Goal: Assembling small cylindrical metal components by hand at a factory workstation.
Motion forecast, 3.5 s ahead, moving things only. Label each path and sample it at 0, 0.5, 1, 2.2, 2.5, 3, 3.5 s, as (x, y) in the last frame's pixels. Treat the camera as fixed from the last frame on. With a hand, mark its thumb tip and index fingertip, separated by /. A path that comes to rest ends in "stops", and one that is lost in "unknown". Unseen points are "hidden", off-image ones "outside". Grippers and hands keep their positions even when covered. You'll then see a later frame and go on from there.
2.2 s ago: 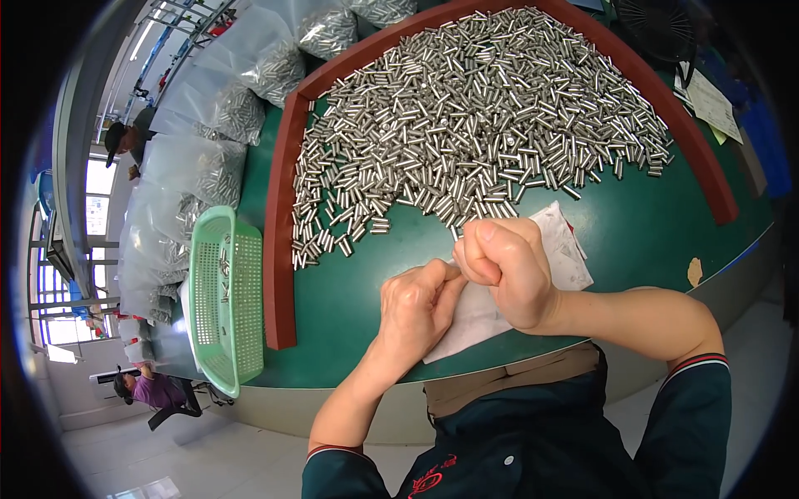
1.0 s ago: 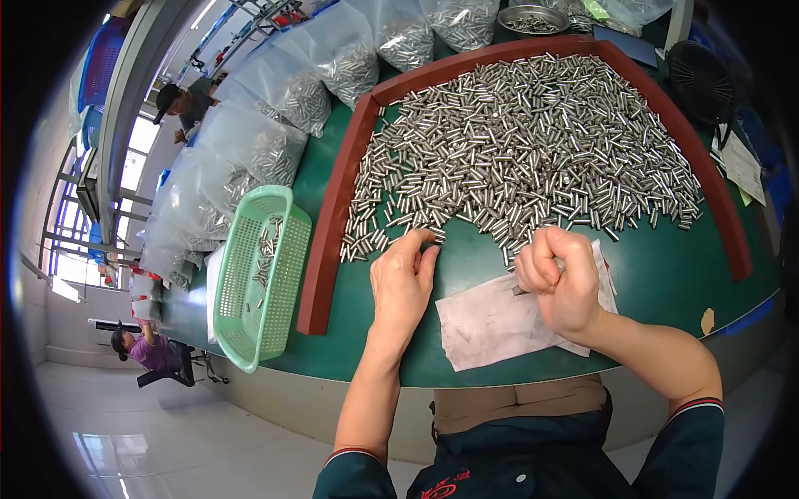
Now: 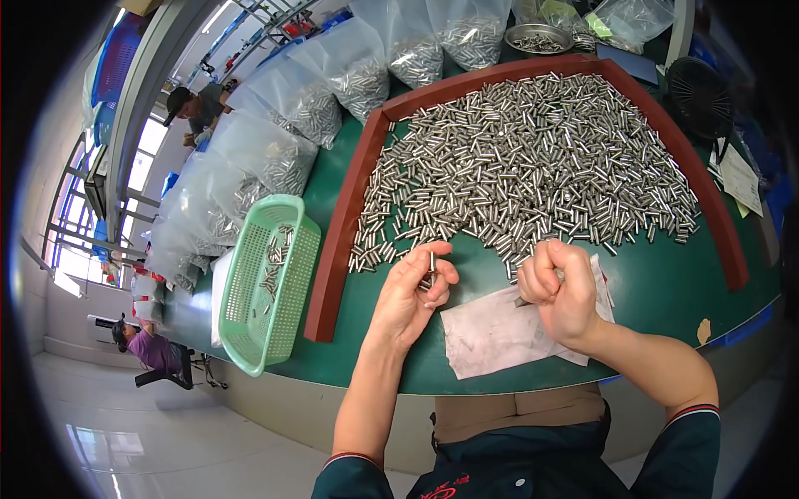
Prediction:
small metal cylinder: (432, 262) (418, 277) hidden hidden hidden hidden hidden
small metal cylinder: hidden hidden hidden hidden (443, 245) (455, 254) (451, 263)
left hand: (419, 250)/(442, 248) (399, 248)/(416, 260) (437, 260)/(431, 255) (426, 251)/(443, 250) (434, 250)/(431, 249) (451, 256)/(448, 260) (442, 262)/(451, 261)

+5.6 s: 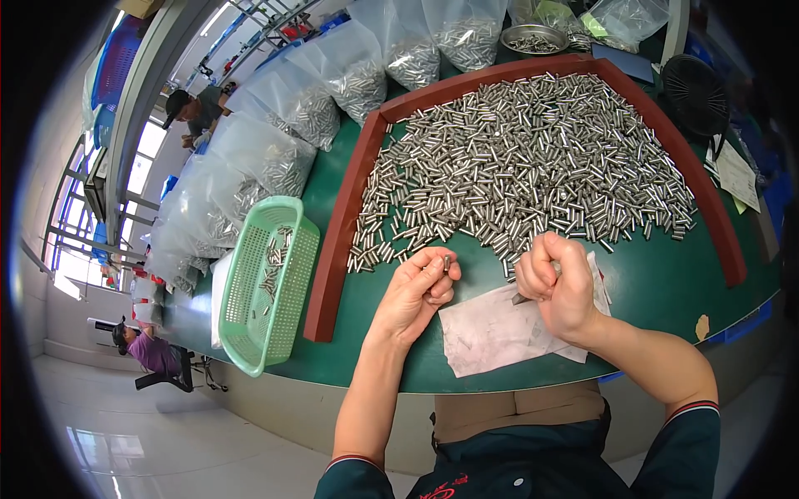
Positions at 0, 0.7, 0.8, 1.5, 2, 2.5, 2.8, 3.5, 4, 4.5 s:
small metal cylinder: hidden hidden hidden hidden hidden (452, 236) (452, 235) (496, 302) stops
left hand: (436, 259)/(448, 257) (379, 244)/(401, 250) (313, 249)/(332, 251) (373, 267)/(380, 258) (421, 274)/(420, 266) (450, 243)/(450, 235) (449, 243)/(452, 236) (493, 310)/(490, 301) (493, 309)/(490, 300) unknown

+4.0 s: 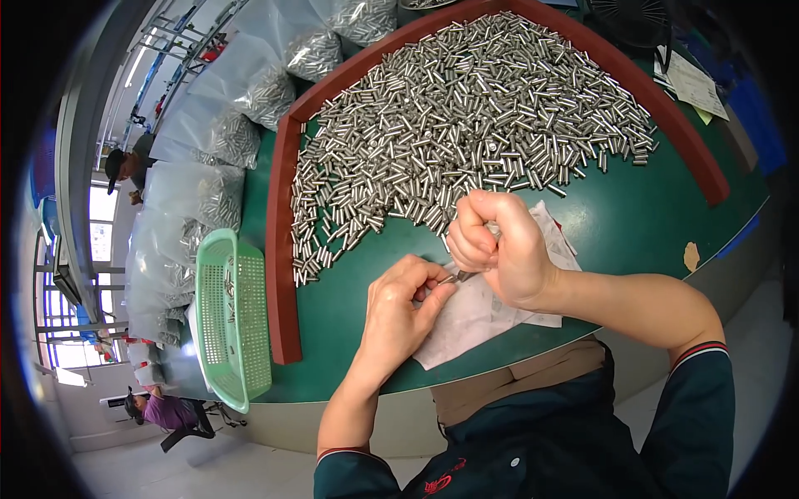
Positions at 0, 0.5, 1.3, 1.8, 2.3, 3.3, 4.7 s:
small metal cylinder: (447, 279) (446, 280) (445, 280) (417, 256) (408, 255) (447, 284) (446, 288)
right hand: (470, 195)/(492, 243) (469, 201)/(493, 246) (466, 199)/(492, 245) (482, 183)/(504, 231) unknown

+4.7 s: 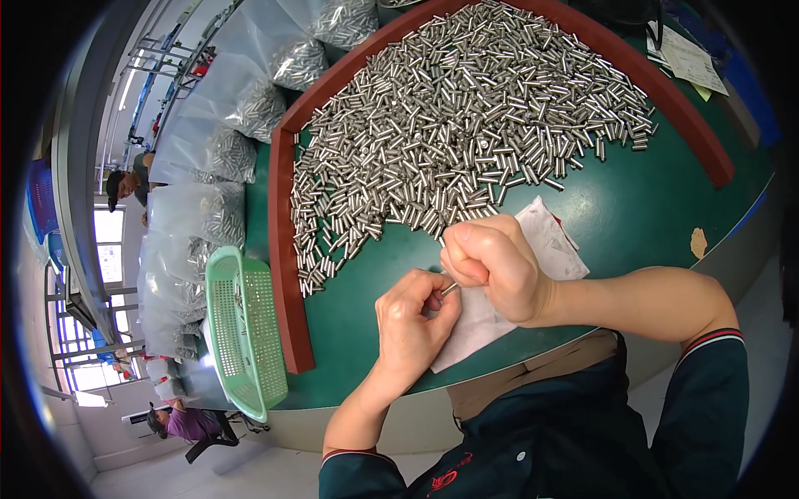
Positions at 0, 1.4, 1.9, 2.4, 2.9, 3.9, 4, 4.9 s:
small metal cylinder: (448, 289) (400, 256) (367, 256) hidden hidden hidden hidden hidden
small metal cylinder: hidden hidden hidden hidden hidden (368, 244) (379, 240) (445, 282)
left hand: (449, 291)/(442, 290) (378, 248)/(410, 245) (335, 246)/(367, 244) (380, 225)/(362, 239) (373, 241)/(367, 245) (367, 249)/(361, 250) (371, 247)/(366, 245) (440, 287)/(434, 280)

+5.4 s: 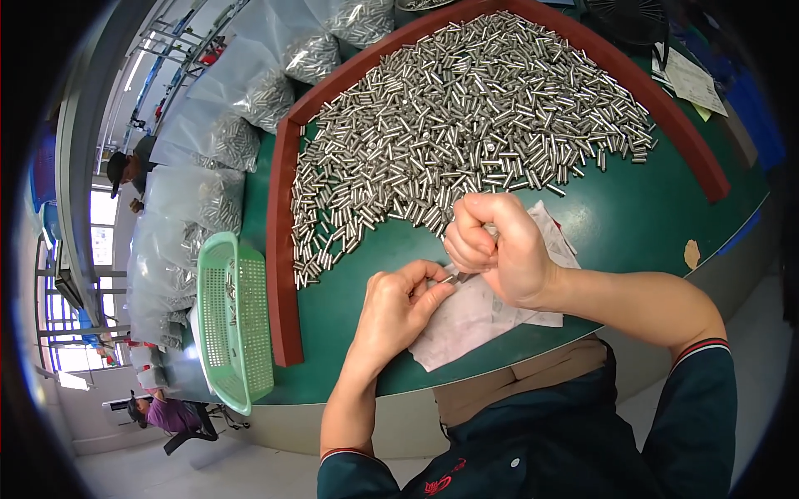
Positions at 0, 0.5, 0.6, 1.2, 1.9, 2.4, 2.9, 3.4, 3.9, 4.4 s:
small metal cylinder: (447, 279) (446, 279) (448, 279) (446, 282) (405, 265) (385, 243) (391, 242) (389, 257) (380, 255) (449, 279)
left hand: (445, 288)/(434, 282) (445, 289)/(434, 281) (445, 289)/(435, 280) (445, 290)/(435, 281) (409, 270)/(410, 273) (393, 249)/(408, 239) (400, 250)/(407, 234) (376, 248)/(418, 250) (373, 249)/(409, 250) (442, 288)/(438, 282)

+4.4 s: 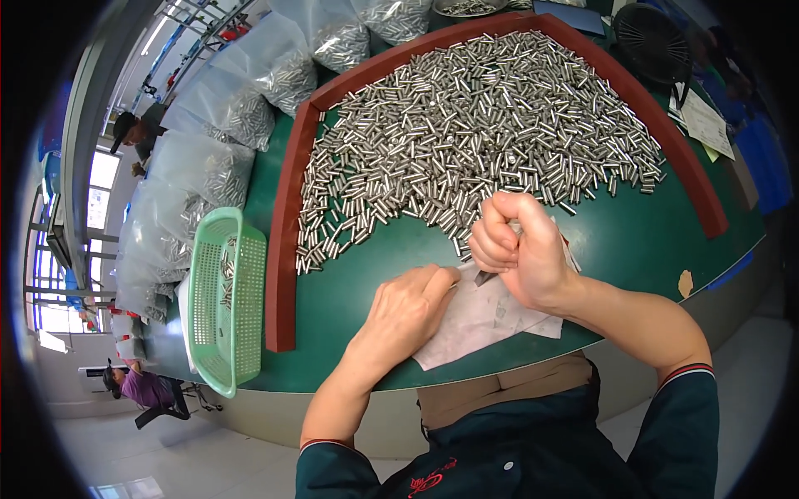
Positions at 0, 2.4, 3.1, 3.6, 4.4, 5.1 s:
metal deburring hand tool: (484, 277) (483, 279) (487, 265) (490, 255) (486, 270) (486, 268)
left hand: (446, 291)/(444, 285) (451, 290)/(442, 289) (452, 291)/(442, 289) (450, 290)/(441, 285) (342, 223)/(358, 240) (439, 276)/(432, 274)
right hand: (491, 201)/(513, 242) (490, 215)/(509, 255) (468, 238)/(490, 278) (503, 178)/(522, 223) (503, 191)/(523, 234) (505, 190)/(522, 241)

